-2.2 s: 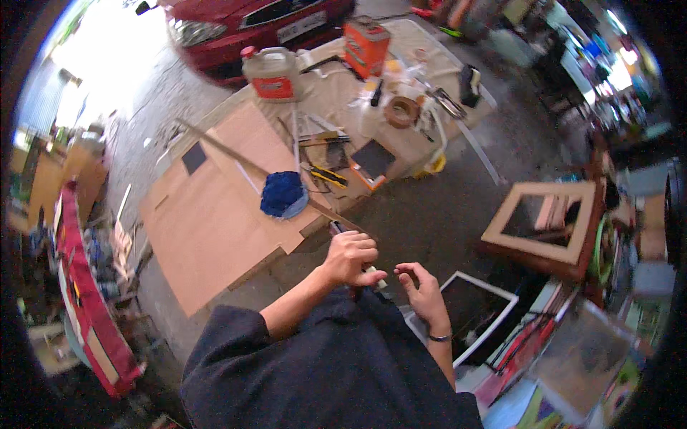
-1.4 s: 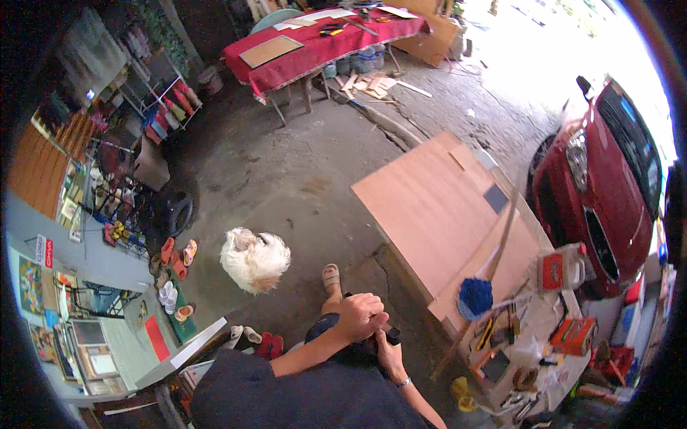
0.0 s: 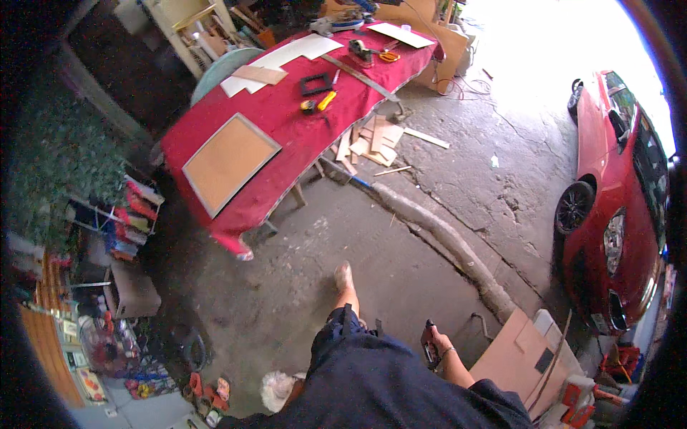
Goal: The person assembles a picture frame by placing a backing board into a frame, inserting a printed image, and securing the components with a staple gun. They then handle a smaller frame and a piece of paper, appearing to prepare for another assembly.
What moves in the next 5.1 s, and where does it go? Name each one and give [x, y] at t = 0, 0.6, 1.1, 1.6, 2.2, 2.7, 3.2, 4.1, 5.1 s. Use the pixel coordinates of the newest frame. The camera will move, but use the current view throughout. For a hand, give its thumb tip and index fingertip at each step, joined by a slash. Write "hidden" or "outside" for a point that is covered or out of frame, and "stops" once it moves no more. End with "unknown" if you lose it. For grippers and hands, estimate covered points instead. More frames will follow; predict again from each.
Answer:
dark red staple gun: [430, 343] [483, 259] [509, 198] [534, 140] [523, 107] [509, 80] [507, 90] hidden [470, 54]
left hand: [308, 372]/[308, 377] [373, 150]/[371, 157] [423, 168]/[419, 174] [462, 108]/[460, 113] [462, 123]/[462, 129] [489, 113]/[490, 121] [480, 118]/[480, 128] [465, 92]/[463, 97] [420, 29]/[421, 33]
right hand: [429, 325]/[427, 341] [456, 258]/[452, 283] [513, 186]/[509, 207] [533, 131]/[534, 147] [517, 102]/[525, 111] [502, 75]/[510, 83] [499, 88]/[507, 94] [509, 79]/[517, 89] [465, 50]/[473, 60]

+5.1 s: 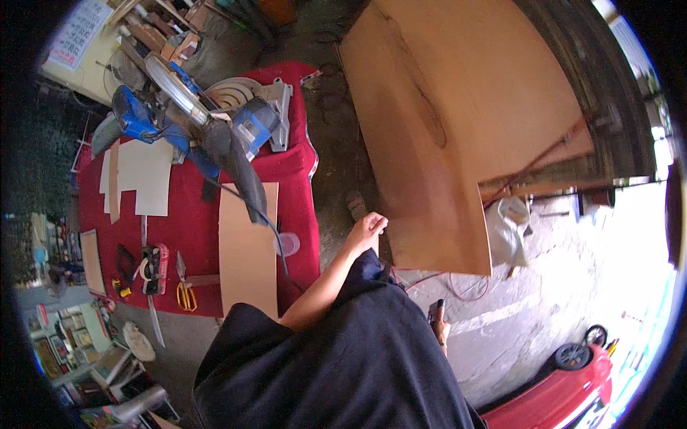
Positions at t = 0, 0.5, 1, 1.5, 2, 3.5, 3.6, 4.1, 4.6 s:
dark red staple gun: [438, 315] [425, 148] [310, 38] outside outside outside stops
left hand: [385, 220]/[384, 222] [359, 91]/[363, 95] [299, 23]/[298, 26] outside outside outside outside outside outside
right hand: [438, 306]/[432, 321] [423, 146]/[434, 163] [320, 40]/[330, 52] outside outside outside outside outside outside

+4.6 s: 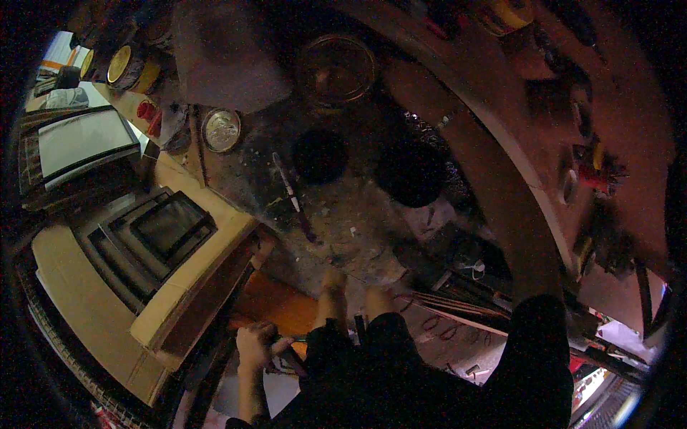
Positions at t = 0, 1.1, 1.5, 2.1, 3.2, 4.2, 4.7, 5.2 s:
dark red staple gun: [279, 351] outside outside outside [501, 427] [541, 399] [539, 407] [537, 402]
left hand: [295, 340]/[270, 336] outside outside outside outside/[508, 428] [536, 410]/[538, 411] stops
right hand: [390, 74]/[388, 69] outside outside outside [496, 428]/[496, 421] [536, 395]/[534, 393] [538, 403]/[537, 402] [534, 396]/[535, 395]

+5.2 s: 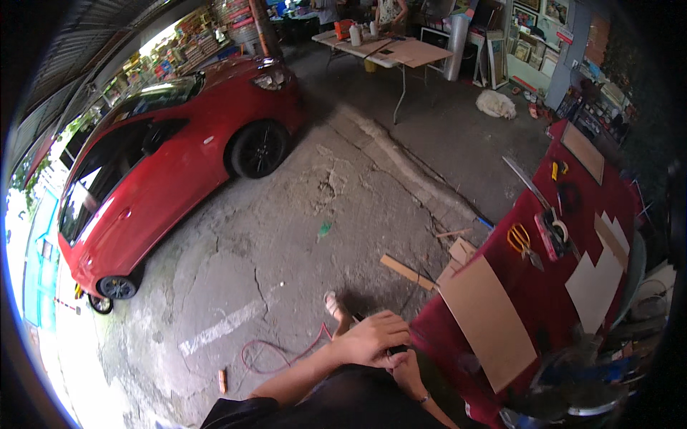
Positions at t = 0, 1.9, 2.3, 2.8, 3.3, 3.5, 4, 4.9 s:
dark red staple gun: [389, 345] [410, 101] [448, 113] [481, 126] [505, 137] [495, 134] hidden hidden
left hand: [406, 357]/[405, 345] [410, 82]/[407, 87] [380, 106]/[376, 108] [423, 98]/[419, 101] [451, 83]/[447, 86] [452, 85]/[449, 88] [461, 73]/[457, 75] [464, 69]/[463, 74]
right hand: [389, 356]/[386, 362] [408, 113]/[408, 115] [434, 157]/[439, 162] [468, 152]/[469, 154] [502, 137]/[502, 137] [493, 134]/[492, 136] [492, 114]/[492, 117] [495, 111]/[495, 115]

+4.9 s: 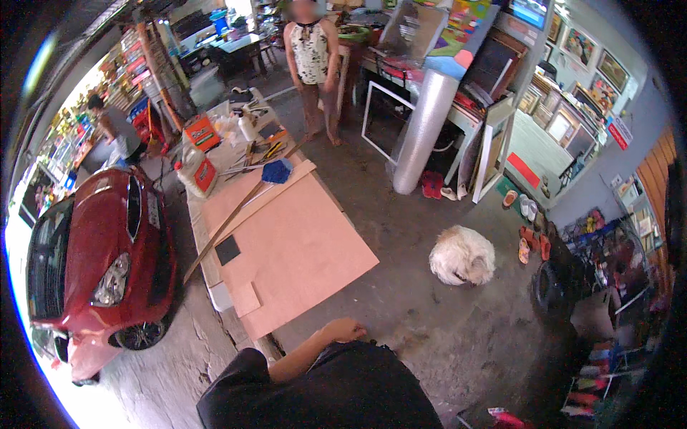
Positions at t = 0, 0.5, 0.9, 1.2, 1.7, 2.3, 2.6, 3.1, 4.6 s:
dark red staple gun: hidden [389, 408] [331, 423] outside outside outside outside outside outside
left hand: [365, 333]/[363, 333] [357, 324]/[354, 318] [401, 322]/[399, 315] [414, 363]/[413, 355] outside outside outside outside outside
right hand: [408, 389]/[406, 393] [384, 404]/[382, 408] [328, 417]/[324, 419] [329, 425]/[326, 425] outside outside outside outside outside

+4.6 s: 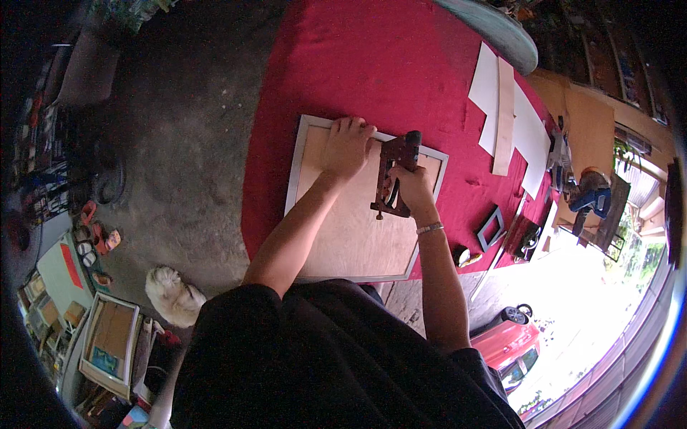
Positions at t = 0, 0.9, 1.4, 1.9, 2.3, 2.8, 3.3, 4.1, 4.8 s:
dark red staple gun: [396, 172] [342, 162] [336, 158] [336, 161] [362, 161] [347, 140] [368, 176] [330, 201] [317, 269]
left hand: [372, 141]/[371, 128] [315, 128]/[316, 111] [320, 129]/[320, 112] [316, 125]/[316, 103] [309, 169]/[293, 147] [309, 168]/[296, 148] [307, 187]/[293, 167] [303, 210]/[291, 192] [295, 262]/[283, 246]
right hand: [392, 169]/[392, 175] [334, 160]/[334, 169] [332, 152]/[331, 165] [335, 159]/[333, 167] [367, 179]/[370, 169] [355, 152]/[364, 144] [378, 192]/[377, 182] [342, 215]/[349, 204] [325, 288]/[329, 267]

